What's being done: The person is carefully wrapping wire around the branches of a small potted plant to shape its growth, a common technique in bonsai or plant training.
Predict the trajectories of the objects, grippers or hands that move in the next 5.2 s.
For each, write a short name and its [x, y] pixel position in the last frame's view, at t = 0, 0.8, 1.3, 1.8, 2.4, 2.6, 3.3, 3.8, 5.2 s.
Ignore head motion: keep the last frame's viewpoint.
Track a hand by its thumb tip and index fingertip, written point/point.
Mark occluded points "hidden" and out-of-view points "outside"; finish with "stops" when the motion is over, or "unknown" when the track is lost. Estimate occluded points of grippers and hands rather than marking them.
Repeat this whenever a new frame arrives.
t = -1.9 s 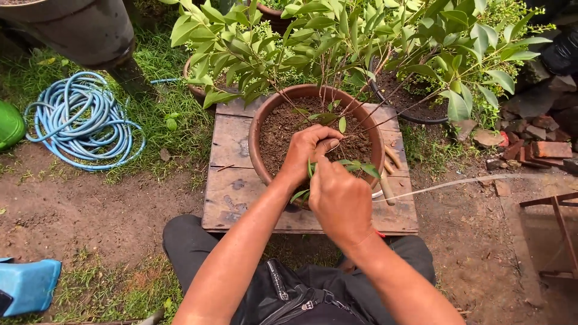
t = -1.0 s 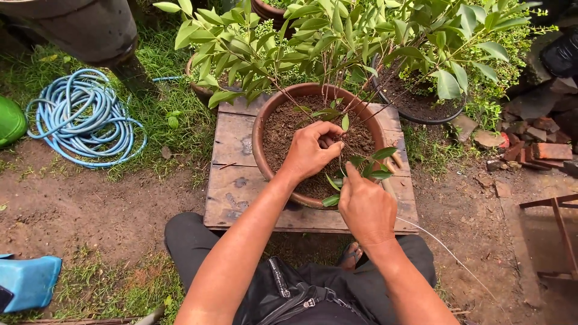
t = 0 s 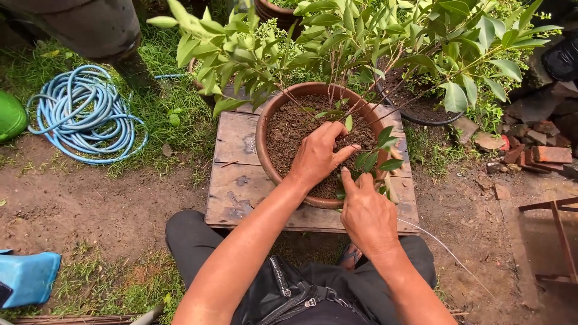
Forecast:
thin silver wire: [406, 222] [414, 223] [426, 227] [404, 245] [412, 217] [410, 218] [426, 238] [426, 249] [349, 172]
left hand: [353, 147]/[345, 135] [363, 142]/[344, 136] [363, 143]/[345, 137] [359, 146]/[347, 136] [343, 141]/[352, 136] [343, 140]/[351, 137] [345, 138]/[350, 140] [349, 147]/[349, 141] [356, 149]/[350, 135]
right hand: [355, 192]/[345, 176] [367, 195]/[355, 182] [389, 173]/[387, 170] [401, 148]/[396, 148] [407, 138]/[402, 131] [401, 144]/[396, 135] [358, 198]/[353, 191] [358, 198]/[353, 182] [362, 189]/[375, 169]

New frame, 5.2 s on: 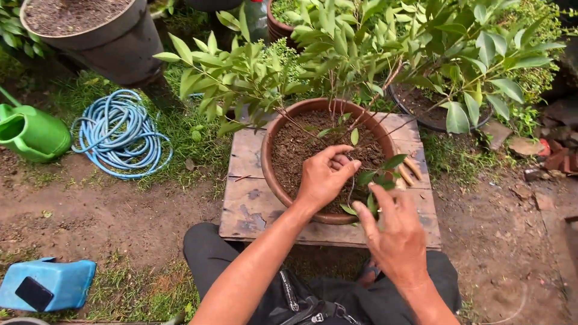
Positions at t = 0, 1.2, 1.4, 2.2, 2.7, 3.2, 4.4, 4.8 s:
thin silver wire: [350, 188] [387, 254] [391, 257] [412, 260] [410, 258] [410, 258] [411, 259] [424, 290]
left hand: [358, 164]/[353, 150] [350, 157]/[348, 147] [347, 157]/[347, 148] [346, 154]/[348, 150] [351, 159]/[351, 149] [353, 159]/[353, 153] [358, 162]/[357, 162] [359, 162]/[359, 157]
right hand: [363, 205]/[376, 185] [355, 173]/[351, 166] [353, 172]/[350, 163] [362, 178]/[354, 163] [370, 176]/[357, 161] [374, 179]/[370, 185] [398, 160]/[402, 148] [368, 196]/[371, 195]

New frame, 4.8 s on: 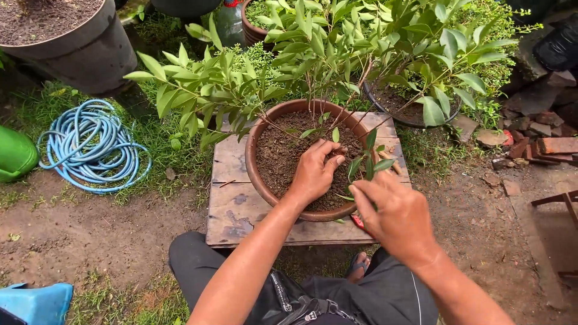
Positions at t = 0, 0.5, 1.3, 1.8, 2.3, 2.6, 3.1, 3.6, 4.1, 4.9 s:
thin silver wire: [412, 275] [409, 244] [411, 228] [410, 223] [414, 225] [414, 223] [413, 220] [416, 221] [423, 206] [387, 195]
left hand: [343, 158]/[343, 153] [342, 157]/[341, 156] [341, 161]/[341, 151] [361, 170]/[352, 159] [359, 159]/[358, 158] [340, 154]/[340, 146] [340, 163]/[344, 156] [344, 162]/[349, 156] [345, 158]/[348, 161] [344, 162]/[345, 163]
right hand: [354, 189]/[357, 188] [345, 206]/[347, 194] [353, 190]/[352, 178] [353, 200]/[353, 188] [352, 201]/[354, 200] [352, 189]/[352, 184] [353, 190]/[352, 182] [356, 191]/[352, 178] [360, 179]/[357, 175] [374, 158]/[376, 157]

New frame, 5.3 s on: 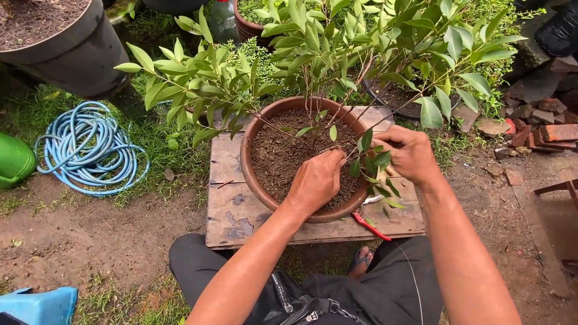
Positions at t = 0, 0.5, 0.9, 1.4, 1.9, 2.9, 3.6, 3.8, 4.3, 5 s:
thin silver wire: [397, 244] [399, 244] [399, 247] [424, 223] [430, 222] [425, 220] [430, 214] [423, 210] [390, 182] [399, 184]
left hand: [342, 164]/[342, 165] [342, 163]/[343, 165] [341, 163]/[342, 165] [340, 160]/[343, 162] [344, 163]/[346, 156] [353, 150]/[343, 161] [343, 160]/[349, 165] [342, 161]/[349, 165] [342, 161]/[349, 167] [352, 157]/[352, 162]
right hand: [369, 145]/[368, 143] [365, 151]/[363, 151] [367, 186]/[366, 187] [354, 197]/[349, 192] [361, 193]/[355, 182] [359, 196]/[354, 186] [368, 179]/[364, 175] [367, 171]/[369, 171] [365, 160]/[369, 170] [373, 157]/[369, 153]

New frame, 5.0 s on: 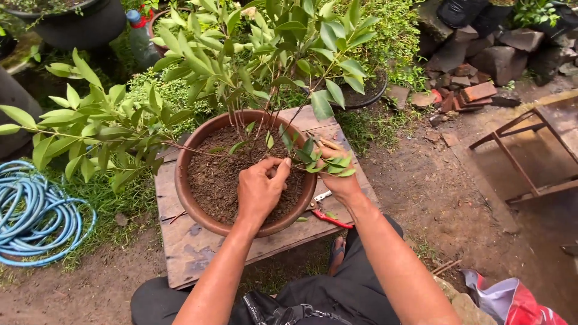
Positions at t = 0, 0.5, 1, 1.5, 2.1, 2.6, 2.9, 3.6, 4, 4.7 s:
thin silver wire: [336, 176] [361, 236] [360, 235] [356, 233] [354, 234] [354, 236] [355, 236] [321, 200] [321, 204] [363, 234]
right hand: [308, 156]/[304, 154] [311, 155]/[307, 150] [312, 158]/[308, 151] [314, 155]/[310, 149] [316, 163]/[309, 156] [314, 167]/[306, 163] [316, 163]/[308, 158] [309, 197]/[298, 191] [309, 202]/[300, 195] [299, 210]/[289, 197]

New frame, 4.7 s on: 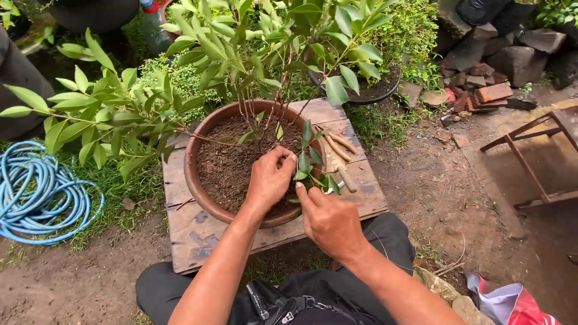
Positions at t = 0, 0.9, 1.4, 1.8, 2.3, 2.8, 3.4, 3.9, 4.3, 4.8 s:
thin silver wire: [372, 231] [333, 189] [334, 190] [333, 183] [327, 182] [358, 227] [333, 190] [341, 194] [338, 181] [333, 189]
left hand: [294, 161]/[298, 163] [296, 160]/[298, 156] [298, 157]/[299, 152] [300, 159]/[299, 152] [299, 154]/[300, 153] [297, 158]/[300, 152] [296, 158]/[298, 152] [300, 169]/[300, 166] [303, 174]/[307, 153] [309, 169]/[311, 166]
right hand: [308, 203]/[299, 189] [316, 178]/[317, 170] [308, 173]/[314, 168] [320, 164]/[322, 161] [316, 180]/[339, 167] [315, 146]/[318, 135] [332, 197]/[325, 185] [327, 181]/[322, 179] [328, 164]/[320, 155] [319, 186]/[318, 182]

